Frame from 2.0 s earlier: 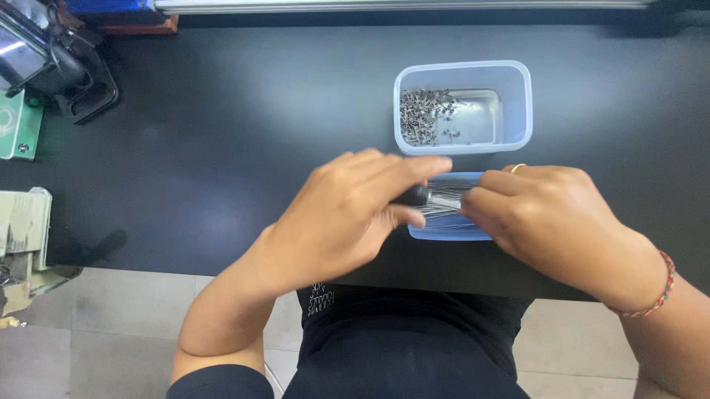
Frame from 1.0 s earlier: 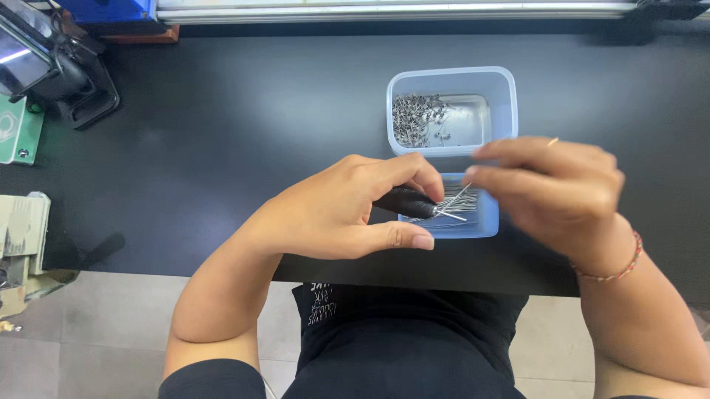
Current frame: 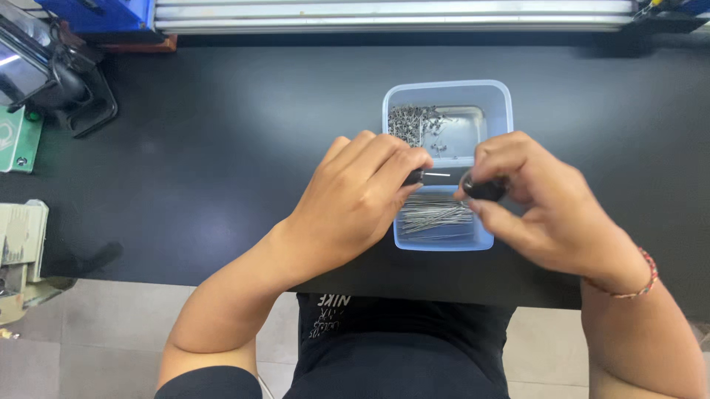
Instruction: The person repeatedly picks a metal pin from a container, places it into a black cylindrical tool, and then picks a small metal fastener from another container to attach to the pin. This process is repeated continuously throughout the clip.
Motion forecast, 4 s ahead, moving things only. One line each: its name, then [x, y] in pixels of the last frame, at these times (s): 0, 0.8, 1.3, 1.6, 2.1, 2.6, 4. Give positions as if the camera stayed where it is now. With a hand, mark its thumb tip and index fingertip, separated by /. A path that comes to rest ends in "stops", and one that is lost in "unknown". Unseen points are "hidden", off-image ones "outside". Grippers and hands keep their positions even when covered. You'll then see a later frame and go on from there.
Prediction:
black-handled tool with metal rod: [412, 176] [415, 189] [411, 195] [418, 198] [425, 196] [409, 191] [401, 182]
black cylindrical winding tool: [485, 186] [452, 188] [453, 190] [467, 193] stops
thin metal pin: hidden hidden hidden [439, 185] [441, 227] [443, 202] hidden
left hand: [412, 178]/[420, 168] [417, 192]/[425, 175] [420, 200]/[424, 179] [425, 201]/[422, 181] [429, 190]/[444, 159] [411, 180]/[445, 173] [416, 208]/[434, 123]
right hand: [474, 203]/[479, 179] [467, 191]/[457, 187] [483, 193]/[445, 210] [470, 205]/[457, 185] [458, 205]/[475, 174] [468, 205]/[482, 176] [449, 198]/[464, 178]

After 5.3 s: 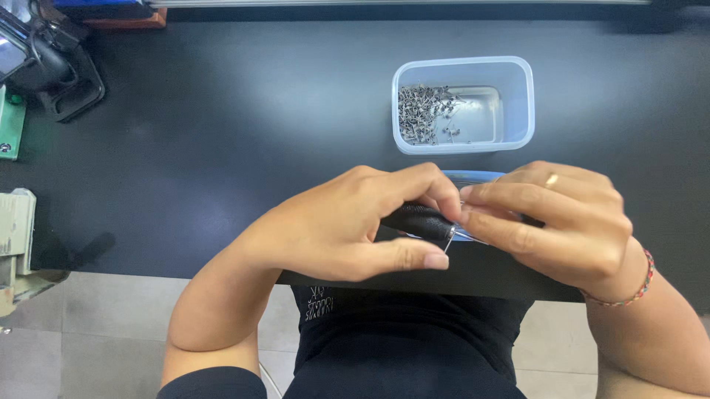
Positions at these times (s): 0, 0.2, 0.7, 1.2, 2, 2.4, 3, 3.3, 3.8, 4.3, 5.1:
black-handled tool with metal rod: [424, 223] [430, 211] [423, 175] [423, 172] [431, 174] [436, 176] [419, 173] [411, 172] [412, 169] [396, 135] [412, 202]
black cylindrical winding tool: hidden hidden [508, 182] [487, 171] [488, 181] [486, 176] [485, 186] [479, 182] [473, 178] [505, 165] hidden
thin metal pin: hidden [493, 177] [461, 155] [431, 135] [446, 153] [455, 163] [450, 208] hidden hidden hidden hidden
left hand: [443, 262]/[453, 217] [443, 240]/[453, 209] [423, 175]/[430, 164] [426, 166]/[431, 154] [434, 167]/[479, 150] [457, 172]/[454, 107] [419, 165]/[480, 140] [410, 168]/[449, 162] [400, 169]/[448, 159] [403, 156]/[432, 87] [417, 220]/[438, 199]
right hand: [472, 218]/[467, 220] [473, 196]/[478, 204] [506, 199]/[503, 183] [489, 192]/[496, 169] [506, 143]/[505, 232] [487, 183]/[490, 162] [510, 151]/[484, 231] [467, 214]/[489, 166] [469, 205]/[480, 155] [482, 170]/[511, 158] [494, 180]/[494, 205]

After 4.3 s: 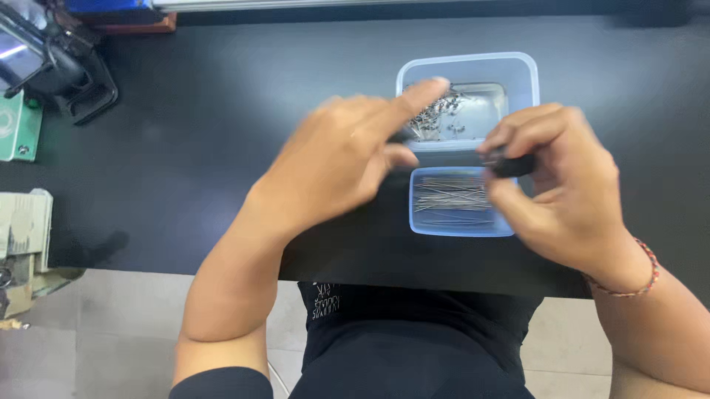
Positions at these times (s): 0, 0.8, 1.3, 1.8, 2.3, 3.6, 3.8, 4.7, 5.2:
black-handled tool with metal rod: [401, 134] [417, 200] [436, 206] [432, 167] [436, 173] [413, 167] [421, 169] [447, 176] [377, 113]
black cylindrical winding tool: [510, 163] hidden hidden [498, 161] [475, 168] [480, 178] [487, 180] [487, 174] hidden
thin metal pin: hidden [485, 194] [485, 164] hidden hidden hidden [452, 203] hidden hidden
left hand: [408, 155]/[436, 87] [422, 218]/[442, 197] [451, 226]/[467, 206] [426, 155]/[438, 148] [435, 175]/[448, 155] [428, 166]/[455, 143] [412, 168]/[467, 162] [426, 158]/[469, 119] [369, 120]/[384, 89]
right hand: [487, 168]/[516, 155] [499, 178]/[499, 203] [483, 191]/[471, 195] [501, 181]/[521, 141] [496, 175]/[474, 181] [481, 200]/[498, 153] [509, 137]/[501, 225] [467, 190]/[487, 156] [455, 189]/[465, 189]

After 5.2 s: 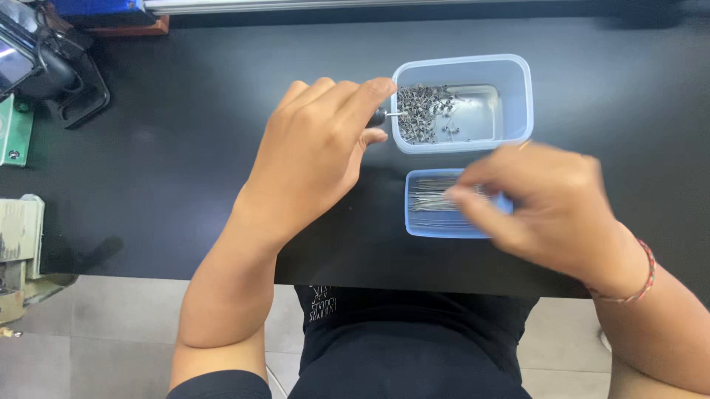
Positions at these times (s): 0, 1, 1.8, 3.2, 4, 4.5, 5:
black-handled tool with metal rod: [377, 116] [420, 205] [433, 174] [413, 171] [445, 183] [439, 183] [448, 178]
black cylindrical winding tool: hidden hidden [520, 182] [475, 176] [483, 185] [481, 186] [485, 179]
thin metal pin: hidden [467, 214] [449, 142] [456, 192] hidden hidden hidden
left hand: [369, 123]/[384, 93] [443, 229]/[445, 202] [436, 191]/[451, 164] [399, 165]/[449, 159] [435, 165]/[474, 133] [439, 175]/[469, 128] [418, 154]/[470, 122]
right hand: [454, 191]/[464, 191] [490, 196]/[481, 209] [519, 206]/[503, 189] [500, 172]/[493, 136] [513, 157]/[517, 243] [506, 168]/[504, 237] [466, 199]/[481, 164]

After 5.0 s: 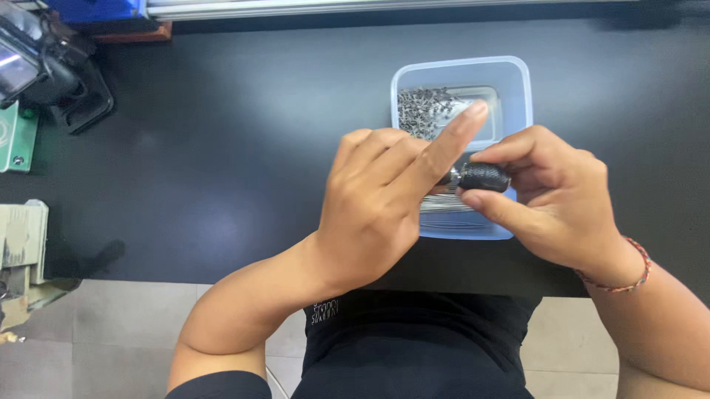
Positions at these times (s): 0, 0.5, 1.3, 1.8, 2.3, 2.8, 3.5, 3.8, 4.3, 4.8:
black-handled tool with metal rod: [447, 176] [392, 113] [430, 207] [441, 201] [429, 168] [436, 170] [420, 171] [440, 173] [444, 181] [417, 168]
black cylindrical winding tool: [484, 177] hidden hidden hidden [494, 165] [471, 169] [485, 178] [481, 171] [487, 180] [485, 178]
left hand: [417, 153]/[468, 120] [368, 109]/[398, 86] [454, 239]/[454, 202] [458, 221]/[474, 196] [426, 176]/[442, 157] [424, 164]/[442, 155] [423, 165]/[468, 157] [438, 162]/[456, 120] [441, 170]/[465, 130] [436, 166]/[461, 155]
right hand: [466, 198]/[480, 163] [452, 203]/[462, 201] [497, 188]/[474, 201] [488, 168]/[481, 165] [500, 180]/[511, 146] [477, 187]/[480, 160] [507, 142]/[494, 234] [478, 188]/[493, 151] [477, 193]/[495, 159] [483, 192]/[496, 159]

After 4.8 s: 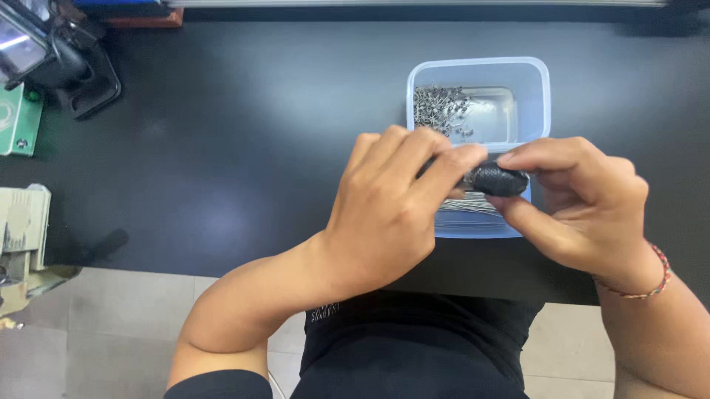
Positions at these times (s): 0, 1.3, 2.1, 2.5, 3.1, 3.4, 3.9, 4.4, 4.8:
black-handled tool with metal rod: [433, 167] [413, 114] [414, 142] [436, 204] [452, 199] [446, 169] [452, 170] [470, 180] [454, 169]
black cylindrical winding tool: [499, 180] hidden hidden hidden hidden [520, 179] [491, 167] [507, 176] [494, 170]
thin metal pin: hidden hidden hidden [496, 210] [488, 169] [479, 161] [464, 147] hidden hidden
left hand: [452, 166]/[479, 155] [409, 127]/[435, 63] [433, 159]/[458, 97] [462, 232]/[466, 199] [467, 219]/[490, 194] [434, 172]/[458, 158] [443, 168]/[467, 150] [466, 170]/[496, 148] [455, 160]/[470, 118]
right hand: [496, 194]/[512, 160] [498, 205]/[492, 217] [484, 196]/[502, 201] [516, 187]/[508, 210] [503, 166]/[491, 168] [498, 189]/[515, 178] [501, 178]/[500, 161] [533, 141]/[515, 230] [491, 186]/[508, 152]

